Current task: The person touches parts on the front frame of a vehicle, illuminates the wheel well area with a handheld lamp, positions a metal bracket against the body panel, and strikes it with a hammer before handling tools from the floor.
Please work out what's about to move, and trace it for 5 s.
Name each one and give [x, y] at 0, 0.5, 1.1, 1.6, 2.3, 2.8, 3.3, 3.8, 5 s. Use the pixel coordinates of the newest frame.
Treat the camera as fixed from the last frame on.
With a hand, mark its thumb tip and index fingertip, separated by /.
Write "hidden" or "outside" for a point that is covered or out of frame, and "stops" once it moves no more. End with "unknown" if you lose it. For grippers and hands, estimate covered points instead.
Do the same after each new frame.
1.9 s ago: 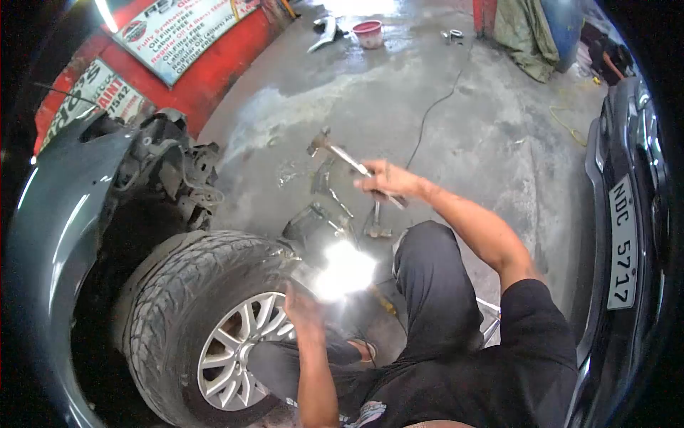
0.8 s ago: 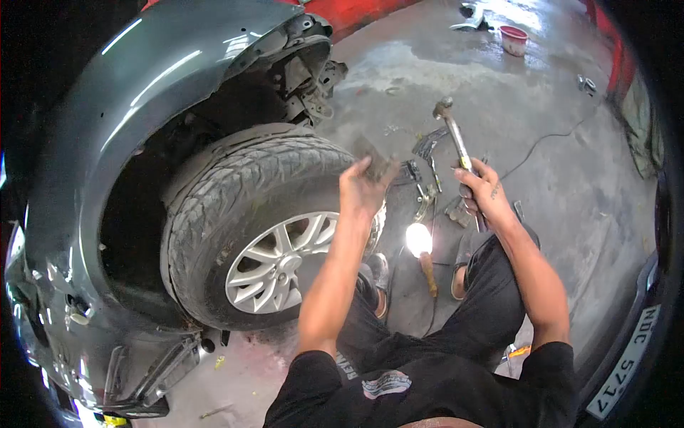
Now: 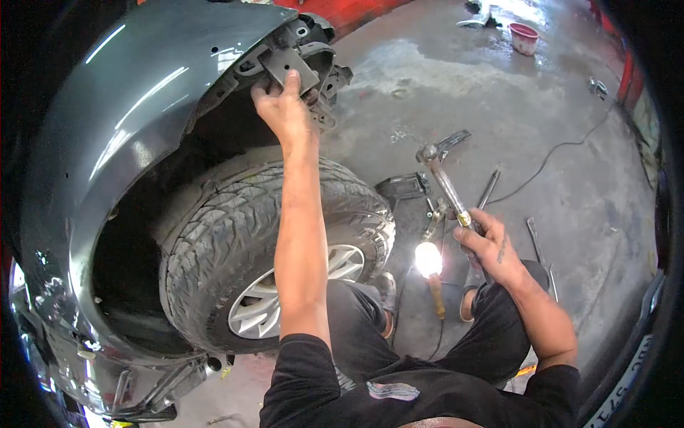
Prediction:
ball-peen hammer: [448, 190] [448, 195] [434, 189] [445, 173] [439, 178] [432, 186] [438, 176] [417, 139] [340, 56]
left hand: [293, 72]/[276, 68] [286, 68]/[276, 54] [274, 68]/[286, 52] [279, 68]/[294, 50] [271, 72]/[289, 52] [271, 82]/[294, 63] [266, 80]/[285, 61] [258, 72]/[280, 53] [269, 64]/[287, 44]
right hand: [460, 231]/[454, 218] [459, 236]/[455, 221] [448, 232]/[447, 215] [454, 220]/[462, 196] [454, 220]/[460, 200] [449, 227]/[456, 202] [455, 220]/[459, 200] [436, 179]/[439, 157] [358, 97]/[361, 67]

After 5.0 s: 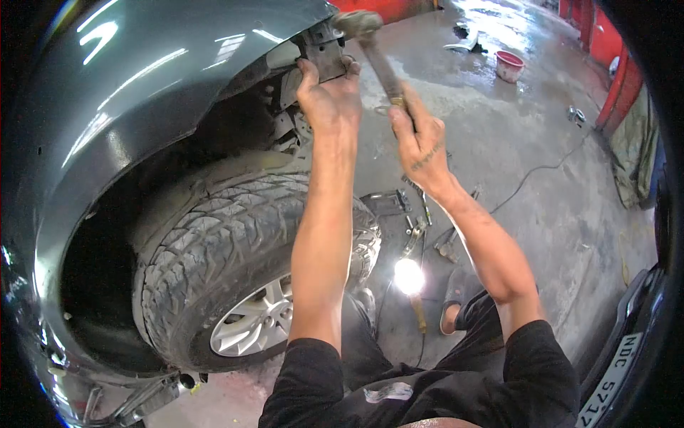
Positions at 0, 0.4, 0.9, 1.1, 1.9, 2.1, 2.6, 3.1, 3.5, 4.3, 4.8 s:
ball-peen hammer: [379, 66] [376, 68] [375, 75] [373, 68] [378, 71] [371, 72] [358, 66] [424, 85] [404, 99] [395, 60] [375, 68]
thick rectangular metal block with a hole: [326, 60] [326, 60] [326, 62] [326, 61] [326, 60] [326, 61] [326, 60] [322, 73] [305, 80] [302, 68] [299, 63]
left hand: [296, 59]/[320, 42] [297, 59]/[319, 43] [300, 60]/[321, 42] [300, 60]/[322, 45] [299, 58]/[322, 41] [298, 60]/[321, 44] [301, 59]/[322, 38] [303, 83]/[320, 71] [290, 90]/[303, 79] [309, 68]/[301, 62] [305, 69]/[296, 62]
right hand: [392, 111]/[396, 82] [387, 110]/[389, 87] [384, 111]/[388, 84] [384, 108]/[384, 86] [381, 109]/[388, 86] [380, 110]/[387, 87] [373, 104]/[379, 81] [422, 121]/[422, 110] [406, 135]/[406, 127] [386, 105]/[389, 90] [388, 102]/[392, 85]

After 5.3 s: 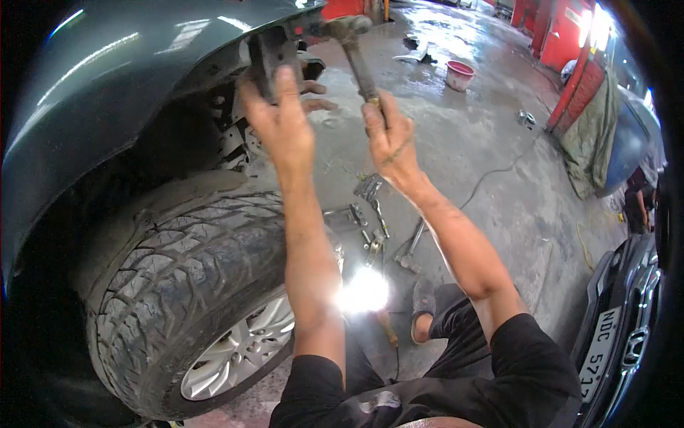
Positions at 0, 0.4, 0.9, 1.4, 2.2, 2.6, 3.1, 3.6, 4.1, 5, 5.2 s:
ball-peen hammer: [359, 66] [374, 61] [399, 91] [349, 77] [436, 161] [460, 203] [459, 197] [442, 198] [417, 216] [405, 226] [409, 213]
thick rectangular metal block with a hole: [275, 62] [280, 68] [282, 71] [292, 68] [392, 148] [447, 206] [446, 207] [432, 226] [409, 232] [400, 242] [402, 227]
left hand: [286, 68]/[269, 59] [293, 69]/[278, 61] [283, 78]/[274, 72] [298, 69]/[275, 63] [404, 157]/[377, 143] [407, 155]/[390, 127] [307, 25]/[301, 32] [299, 23]/[298, 25] [296, 53]/[294, 46] [332, 11]/outside outside
right hand: [366, 109]/[370, 95] [381, 102]/[376, 103] [397, 127]/[385, 129] [362, 112]/[361, 105] [429, 173]/[412, 173] [452, 196]/[447, 206] [450, 190]/[448, 199] [434, 205]/[432, 208] [418, 241]/[415, 238] [411, 251]/[403, 244] [413, 237]/[407, 225]

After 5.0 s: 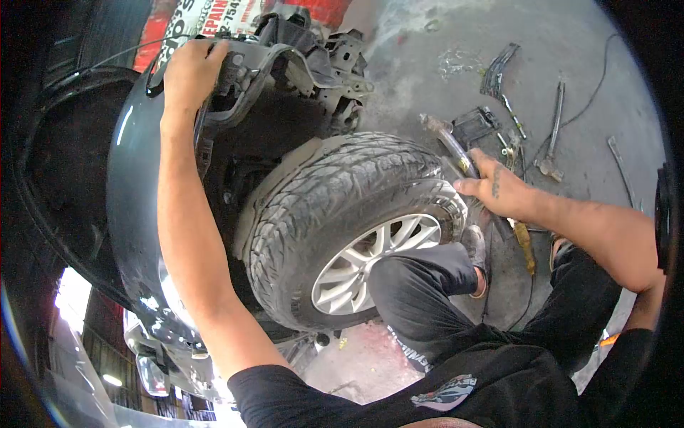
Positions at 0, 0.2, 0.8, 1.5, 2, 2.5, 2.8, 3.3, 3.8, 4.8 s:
ball-peen hammer: [457, 151] [468, 130] [481, 94] [487, 99] [469, 111] [481, 118] [477, 115] [437, 119] [414, 106] [286, 28]
thick rectangular metal block with a hole: [453, 171] [462, 149] [470, 116] [378, 130] [262, 76] [242, 64] [238, 67] [242, 67] stops
left hand: [225, 42]/[210, 52] [203, 38]/[199, 45] [426, 153]/[422, 136] [376, 133]/[390, 112] [251, 84]/[274, 63] [227, 72]/[244, 51] [229, 72]/[245, 54] [229, 81]/[244, 54] [229, 74]/[249, 53] [236, 75]/[255, 47]
right hand: [459, 184]/[466, 170] [472, 162]/[476, 142] [482, 135]/[492, 102] [483, 125]/[497, 110] [462, 132]/[481, 108] [485, 141]/[503, 131] [482, 143]/[493, 125] [456, 132]/[455, 105] [432, 103]/[430, 76] [295, 33]/[281, 11]

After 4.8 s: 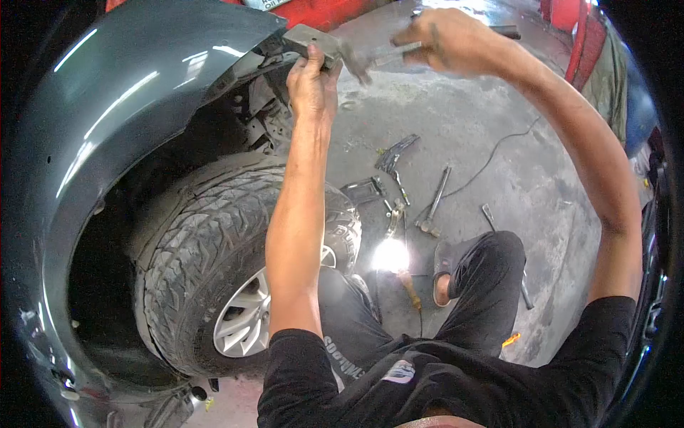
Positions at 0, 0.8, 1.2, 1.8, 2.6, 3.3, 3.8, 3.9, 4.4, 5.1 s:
ball-peen hammer: [404, 53] [374, 120] [363, 148] [468, 229] [529, 290] [488, 361] [500, 350] [501, 344] [491, 346] [506, 333]
thick rectangular metal block with a hole: [312, 44] [313, 129] [343, 158] [397, 216] hidden hidden hidden hidden [354, 255] [345, 264]
yellow-handled screwdriver: [511, 340] [511, 340] [511, 340] [511, 340] [511, 340] [511, 340] [518, 314] [516, 311] [508, 308] [497, 303]
T-handle socket wrench: hidden hidden hidden hidden [493, 359] [493, 359] [508, 354] [504, 354] [495, 348] [500, 341]
left hand: [310, 47]/[320, 42] [297, 123]/[317, 122] [357, 158]/[343, 150] [398, 231]/[402, 211] [367, 264]/[366, 254] [371, 254]/[368, 252] [361, 263]/[356, 261] [353, 263]/[347, 257] [362, 260]/[358, 249] [329, 264]/[325, 257]
right hand: [411, 60]/[408, 45] [370, 130]/[367, 127] [357, 147]/[359, 143] [453, 225]/[458, 226] [525, 301]/[529, 301] [485, 354]/[492, 360] [501, 343]/[505, 344] [500, 341]/[506, 340] [493, 339]/[498, 336] [500, 329]/[502, 331]

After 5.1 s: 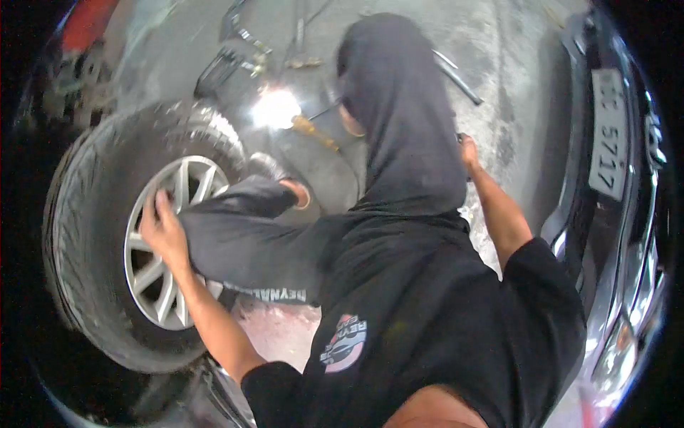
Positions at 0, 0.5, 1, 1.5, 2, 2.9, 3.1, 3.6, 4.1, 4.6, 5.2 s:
ball-peen hammer: [462, 142] [462, 155] [457, 157] [455, 156] [457, 154] [457, 154] [457, 154] hidden hidden hidden hidden
thick rectangular metal block with a hole: [176, 178] [170, 195] [154, 179] [161, 188] [168, 185] hidden hidden hidden [158, 183] [177, 146] [150, 64]
thin flat metal plate with a hole: [398, 80] [398, 80] [398, 80] [398, 80] [398, 80] [398, 80] [398, 80] [398, 80] [398, 80] [362, 42] [247, 3]
left hand: [160, 193]/[157, 187] [161, 175]/[156, 164] [151, 170]/[147, 159] [162, 179]/[160, 170] [169, 174]/[165, 164] [173, 171]/[172, 168] [173, 171]/[172, 168] [172, 177]/[171, 180] [170, 177]/[167, 171] [187, 145]/[184, 135] [136, 75]/[165, 56]
right hand: [451, 140]/[456, 140] [458, 159]/[463, 161] [452, 164]/[460, 161] [452, 163]/[461, 159] [428, 153]/[437, 146] [434, 147]/[441, 145] [436, 145]/[443, 145] [424, 109]/[423, 98] [411, 89]/[411, 80] [360, 37]/[363, 50] [242, 10]/outside

